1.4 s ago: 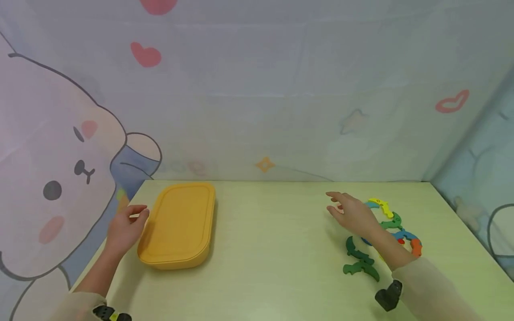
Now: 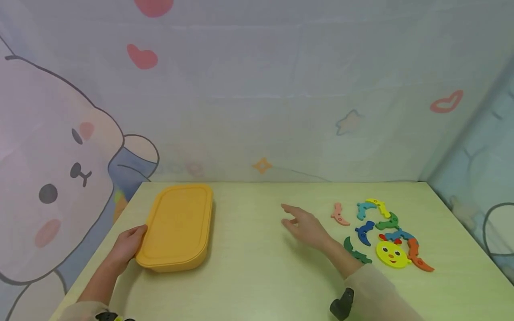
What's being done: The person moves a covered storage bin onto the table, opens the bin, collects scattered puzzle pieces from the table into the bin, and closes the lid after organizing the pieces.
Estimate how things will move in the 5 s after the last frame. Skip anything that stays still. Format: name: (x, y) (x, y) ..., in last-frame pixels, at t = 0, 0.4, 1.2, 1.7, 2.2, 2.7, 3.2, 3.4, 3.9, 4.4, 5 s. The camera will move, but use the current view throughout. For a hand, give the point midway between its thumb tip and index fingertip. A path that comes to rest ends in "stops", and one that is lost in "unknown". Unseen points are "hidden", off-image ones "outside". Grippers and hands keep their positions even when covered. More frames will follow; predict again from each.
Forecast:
yellow storage bin: (177, 236) (179, 237) (190, 239) (200, 241) (208, 244) (217, 245) (223, 245) (227, 245) (239, 243) (250, 242) (266, 242)
yellow bin lid: (177, 224) (179, 224) (190, 227) (200, 229) (208, 232) (217, 233) (223, 233) (227, 233) (239, 231) (251, 231) (266, 230)
left hand: (151, 222) (155, 223) (165, 224) (175, 225) (183, 226) (190, 226) (197, 227) (200, 226) (212, 225) (223, 225) (237, 223)
right hand: (279, 209) (271, 210) (253, 216) (244, 223) (240, 223) (243, 223) (251, 224) (254, 223) (265, 223) (275, 223) (289, 223)

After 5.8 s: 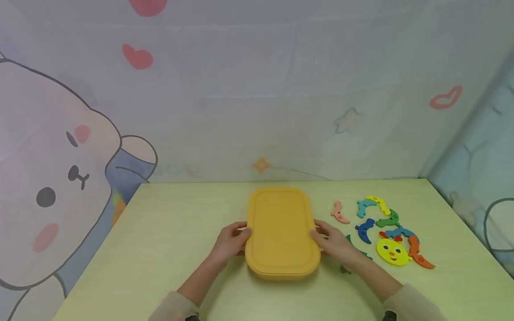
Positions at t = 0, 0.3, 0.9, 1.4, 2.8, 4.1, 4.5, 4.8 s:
left hand: (250, 222) (252, 222) (252, 222) (251, 219) (266, 256) unknown
right hand: (304, 221) (306, 221) (306, 222) (310, 215) (298, 252) stops

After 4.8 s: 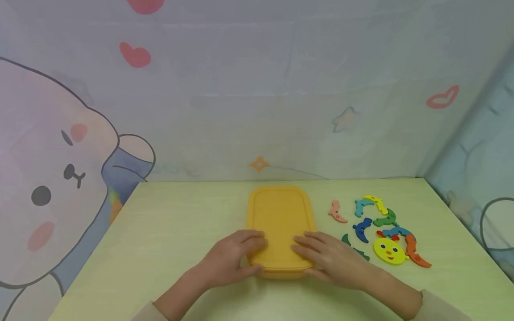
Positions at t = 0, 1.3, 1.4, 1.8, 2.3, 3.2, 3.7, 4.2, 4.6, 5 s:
left hand: (262, 248) (244, 215) stops
right hand: (293, 254) (292, 245) (292, 245) (292, 247) (292, 247) (303, 219) (309, 207) unknown

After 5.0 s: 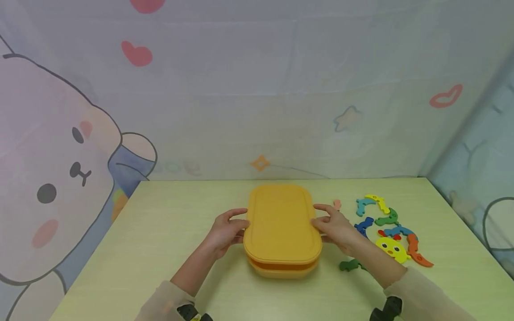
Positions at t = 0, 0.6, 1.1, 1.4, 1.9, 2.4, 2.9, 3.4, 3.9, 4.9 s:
yellow bin lid: (282, 223) (278, 220) (268, 217) (261, 216) (250, 215) (235, 217) (222, 216) (211, 218) (201, 219) (189, 230)
left hand: (248, 213) (244, 211) (236, 209) (229, 209) (218, 209) (205, 210) (192, 211) (182, 213) (173, 217) (161, 227)
right hand: (307, 209) (303, 207) (296, 204) (289, 203) (277, 202) (265, 202) (253, 202) (242, 204) (234, 207) (223, 217)

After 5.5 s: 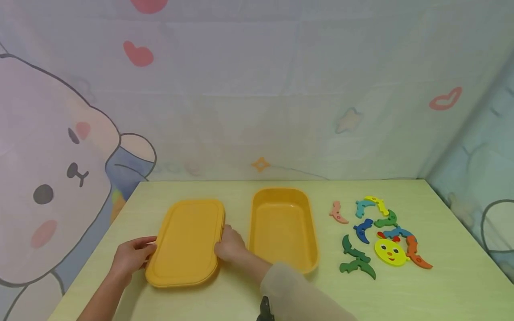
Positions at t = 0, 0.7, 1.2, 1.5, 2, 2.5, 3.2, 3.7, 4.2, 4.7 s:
left hand: (161, 237) (164, 242) (162, 243) (162, 243) (168, 234) (185, 229) (211, 223) (230, 221) (245, 219) (249, 222)
right hand: (222, 232) (222, 239) (220, 245) (219, 239) (212, 238) (211, 238) (226, 237) (250, 229) (276, 215) (300, 205)

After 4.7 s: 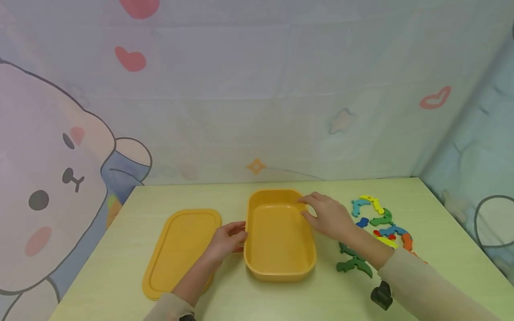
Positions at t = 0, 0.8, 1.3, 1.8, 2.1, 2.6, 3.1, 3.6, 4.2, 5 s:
pink puzzle piece: (333, 211) (333, 211) (331, 211) (328, 213) hidden hidden hidden (318, 204) (309, 201) (293, 205)
right hand: (296, 206) (321, 200) (321, 206) (322, 210) (322, 210) (322, 211) (318, 208) (313, 204) (304, 201) (290, 207)

